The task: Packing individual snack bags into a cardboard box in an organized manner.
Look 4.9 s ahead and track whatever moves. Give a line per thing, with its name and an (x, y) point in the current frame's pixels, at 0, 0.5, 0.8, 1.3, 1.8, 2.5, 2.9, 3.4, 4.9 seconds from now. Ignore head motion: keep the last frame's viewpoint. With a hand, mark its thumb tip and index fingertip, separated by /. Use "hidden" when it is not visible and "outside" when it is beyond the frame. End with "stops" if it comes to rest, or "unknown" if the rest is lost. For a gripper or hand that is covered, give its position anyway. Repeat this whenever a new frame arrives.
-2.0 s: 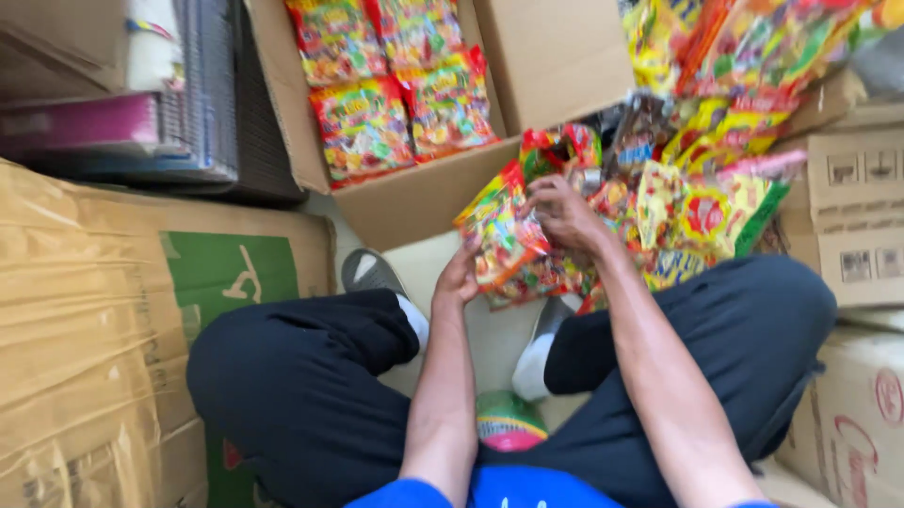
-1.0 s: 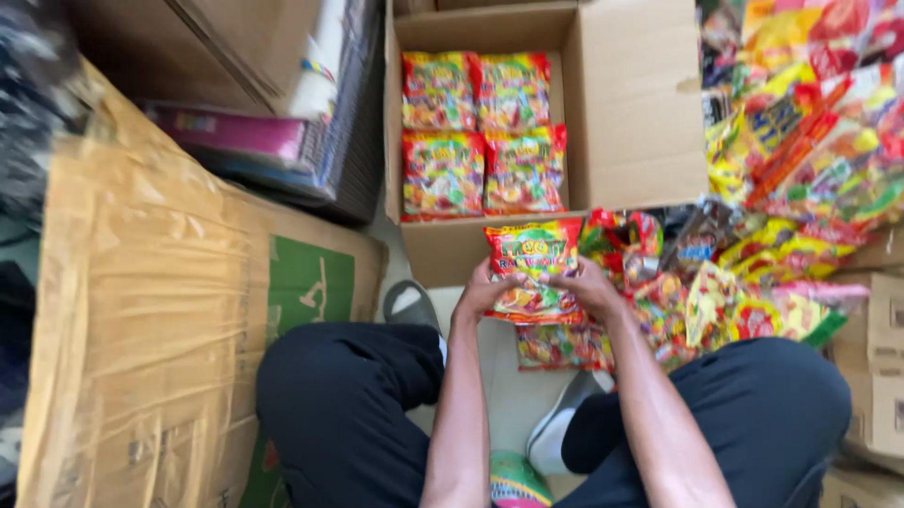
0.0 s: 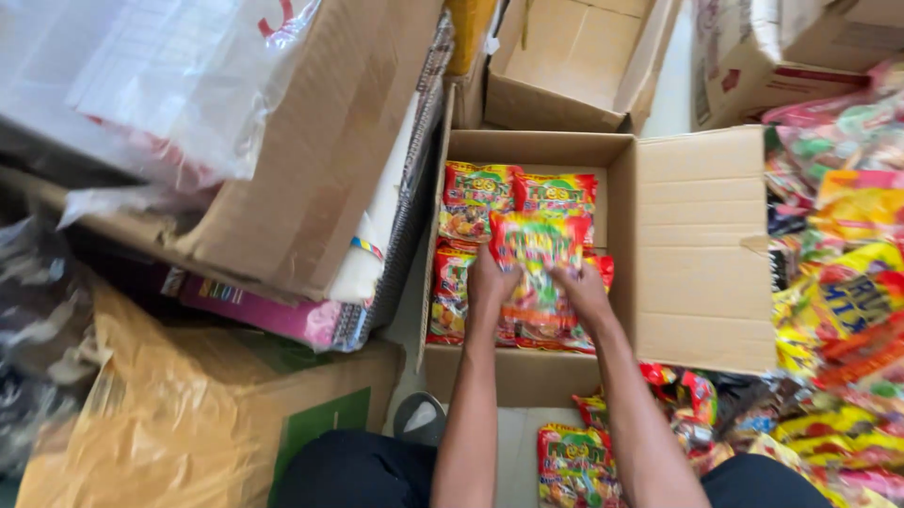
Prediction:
red Frooty lollipop bag: (538, 262) (476, 178) (470, 181) (474, 183) (467, 220) stops
red Frooty lollipop bag: (576, 467) (576, 467) (576, 467) (576, 467) (576, 467) (540, 446) (541, 440) (532, 436) (543, 259)
left hand: (521, 267)/(492, 250) (473, 189)/(433, 160) (474, 216)/(461, 183) (477, 223)/(461, 187) (501, 318)/(483, 299) (525, 441)/(511, 455) (540, 449)/(527, 443) (540, 443)/(532, 436) (525, 268)/(520, 255)
right hand: (549, 268)/(552, 270) (486, 202)/(522, 172) (482, 200)/(502, 158) (499, 243)/(496, 211) (513, 358)/(523, 330) (577, 450)/(584, 439) (568, 457)/(581, 445) (556, 458)/(569, 458) (565, 274)/(590, 259)

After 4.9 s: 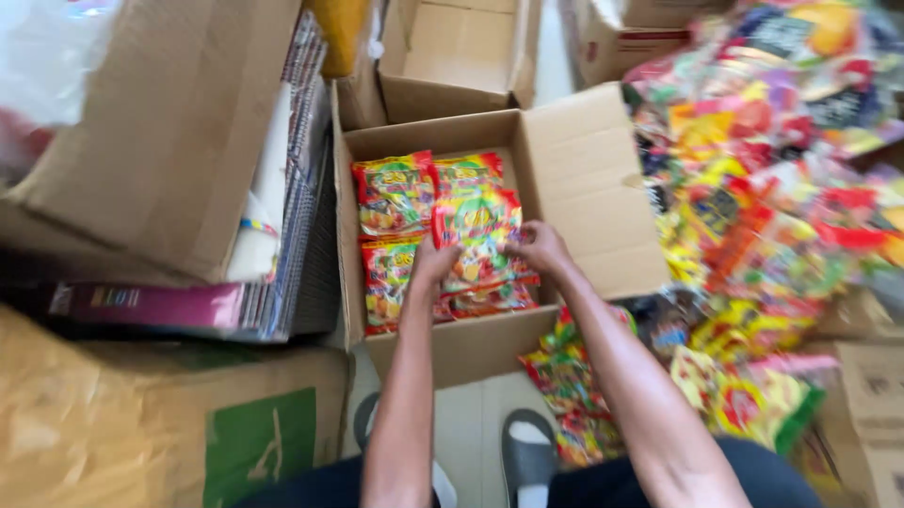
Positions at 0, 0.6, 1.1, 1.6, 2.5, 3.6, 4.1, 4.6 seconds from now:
red Frooty lollipop bag: (477, 238) (472, 161) (466, 174) (465, 201) stops
dark brown candy bag: (670, 322) (670, 322) (670, 322) (670, 322) (649, 324) (709, 419) stops
red Frooty lollipop bag: (601, 336) (601, 336) (601, 336) (601, 336) (608, 361) (630, 386) (634, 388) (548, 340)
left hand: (459, 249)/(452, 237) (451, 180)/(437, 145) (458, 204)/(450, 183) (527, 331)/(522, 312) (616, 400)/(598, 385) (610, 400)/(610, 374) (600, 390)/(594, 365) (542, 353)/(526, 312)
right hand: (497, 249)/(521, 231) (486, 185)/(501, 143) (496, 209)/(502, 159) (617, 388)/(614, 375) (636, 355)/(662, 340) (642, 385)/(643, 374) (676, 402)/(665, 394) (565, 352)/(560, 331)

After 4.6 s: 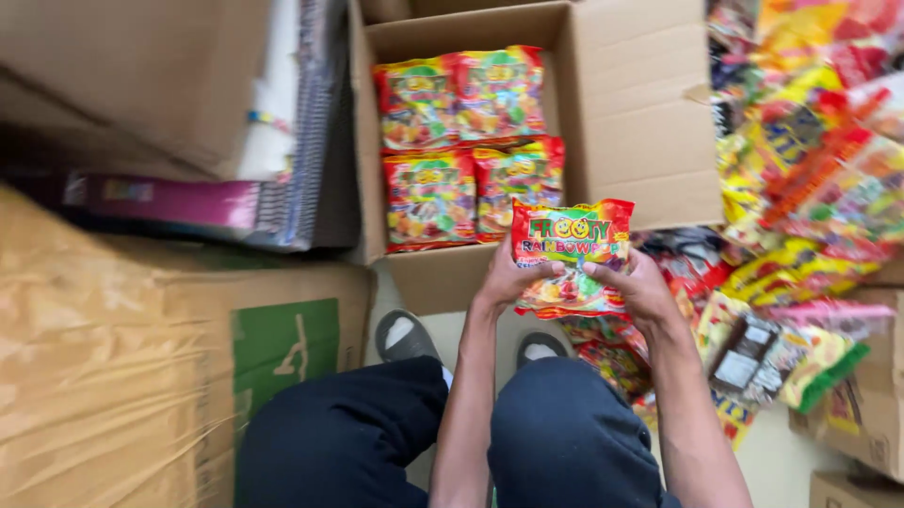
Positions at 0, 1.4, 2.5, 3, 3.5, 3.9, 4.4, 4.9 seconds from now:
red Frooty lollipop bag: (571, 257) (568, 155) (560, 183) (567, 185) (565, 178) stops
red Frooty lollipop bag: (673, 324) (673, 324) (673, 324) (673, 324) (686, 306) (661, 323) (649, 333) (680, 302)
left hand: (562, 268)/(549, 227) (549, 205)/(548, 173) (603, 189)/(566, 166) (624, 214)/(581, 178) (664, 312)/(660, 289) (648, 337)/(649, 322) (641, 309)/(644, 306) (667, 296)/(673, 279)
right hand: (587, 268)/(585, 248) (574, 172)/(589, 142) (664, 313)/(664, 302) (650, 360)/(651, 352) (654, 356)/(634, 350) (674, 353)/(656, 348) (658, 356)/(655, 340) (668, 315)/(669, 294)

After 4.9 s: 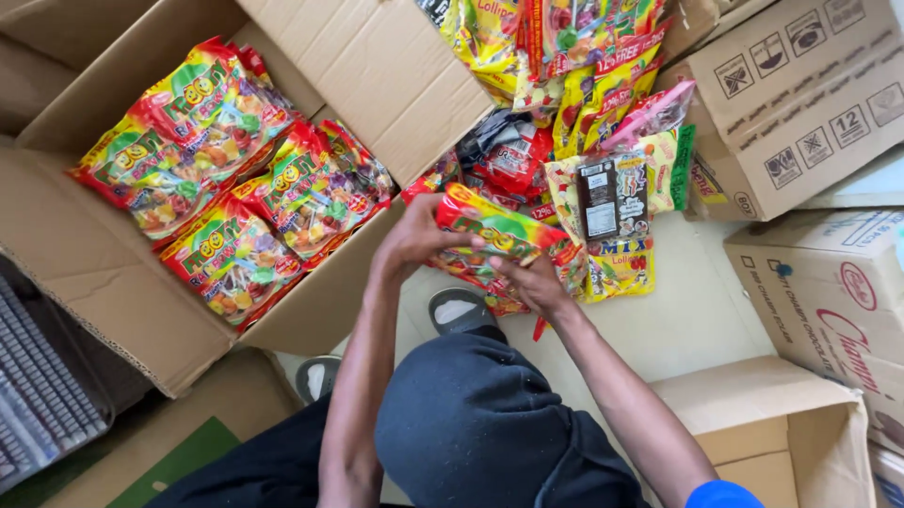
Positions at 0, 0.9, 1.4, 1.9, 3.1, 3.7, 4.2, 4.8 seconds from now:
red Frooty lollipop bag: (497, 240) (356, 114) outside (215, 8) (225, 42) (262, 62) stops
red Frooty lollipop bag: (568, 272) (568, 272) (568, 272) (568, 272) (568, 272) (568, 272) (537, 271) (521, 280)
left hand: (479, 244)/(482, 217) (299, 114)/(286, 94) (181, 16)/(200, 1) (214, 2)/outside (267, 62)/(216, 49) (469, 215)/(460, 213) (525, 275)/(513, 257) (507, 285)/(512, 277)
right hand: (493, 259)/(488, 232) (345, 152)/(342, 107) (198, 18)/outside (248, 55)/(234, 28) (493, 280)/(494, 264) (496, 319)/(497, 310) (548, 308)/(562, 280) (548, 289)/(546, 275)

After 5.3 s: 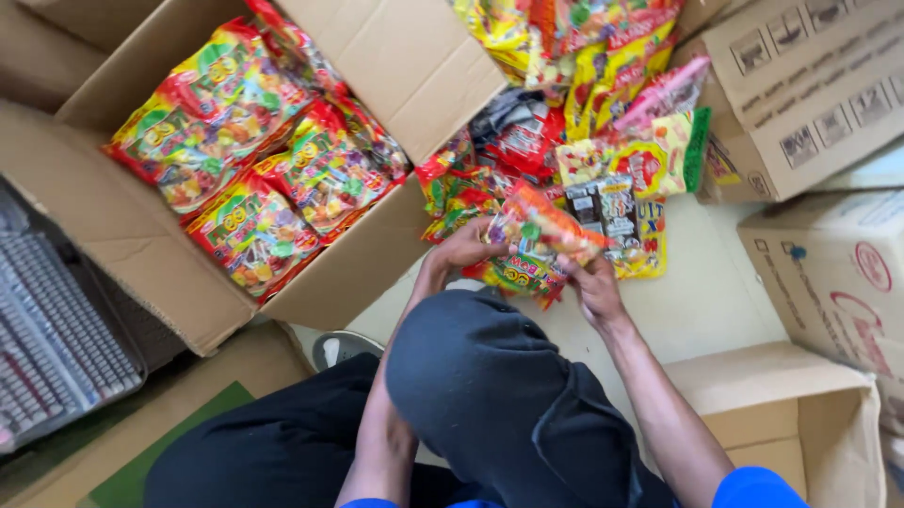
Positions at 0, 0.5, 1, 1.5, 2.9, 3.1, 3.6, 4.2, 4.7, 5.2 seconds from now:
red Frooty lollipop bag: (538, 246) (524, 226) (518, 187) (496, 126) outside outside outside outside outside outside
green and red candy bag: (445, 176) (445, 176) hidden hidden hidden hidden hidden hidden hidden (441, 136)
left hand: (514, 253)/(519, 237) (503, 214)/(513, 204) (460, 186)/(478, 171) (427, 168)/(443, 168) outside outside outside outside (352, 85)/(337, 98) (368, 192)/(352, 169)
right hand: (563, 259)/(560, 243) (561, 207)/(538, 199) (539, 194)/(535, 172) (518, 135)/(520, 108) outside outside outside (363, 106)/(348, 85) (494, 233)/(502, 202) (432, 180)/(461, 138)

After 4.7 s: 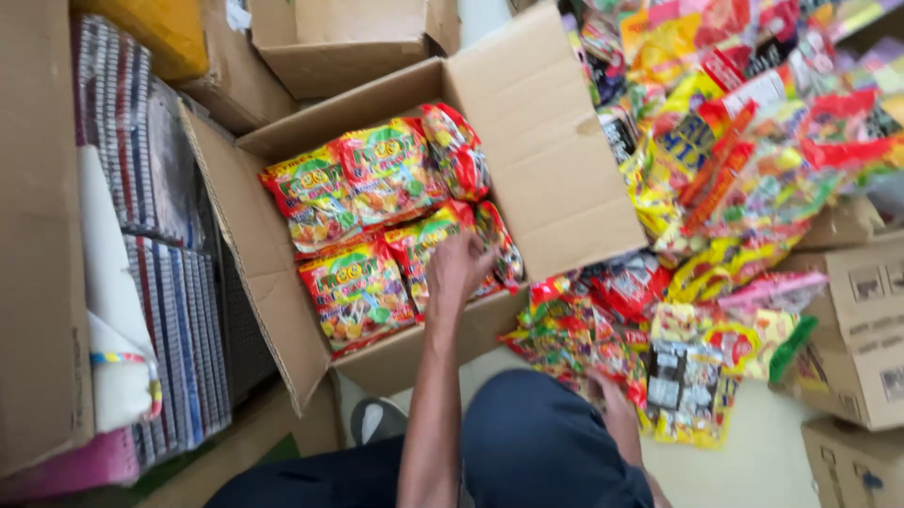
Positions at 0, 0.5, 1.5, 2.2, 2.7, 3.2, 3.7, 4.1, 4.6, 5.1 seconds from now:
green and red candy bag: hidden (569, 313) (640, 339) (807, 409) (741, 318) (781, 391) stops
open cardboard packing box: (388, 219) (388, 219) (390, 219) (400, 237) (401, 239) (391, 234) (386, 225) (403, 218) (404, 254) (438, 274)
left hand: (498, 249)/(478, 251) (464, 325)/(458, 301) (453, 325)/(447, 304) (463, 346)/(460, 333) (446, 358)/(444, 328) (351, 354)/(324, 365) (350, 361)/(327, 378) (369, 350)/(359, 361) (435, 378)/(410, 381) (368, 326)/(336, 316)
right hand: (577, 407)/(590, 376) (526, 331)/(564, 302) (608, 338)/(614, 319) (760, 356)/(780, 335) (671, 294)/(702, 263) (620, 389)/(682, 374) (664, 448)/(698, 428) (689, 473)/(705, 451) (658, 418)/(653, 409) (648, 369)/(645, 356)

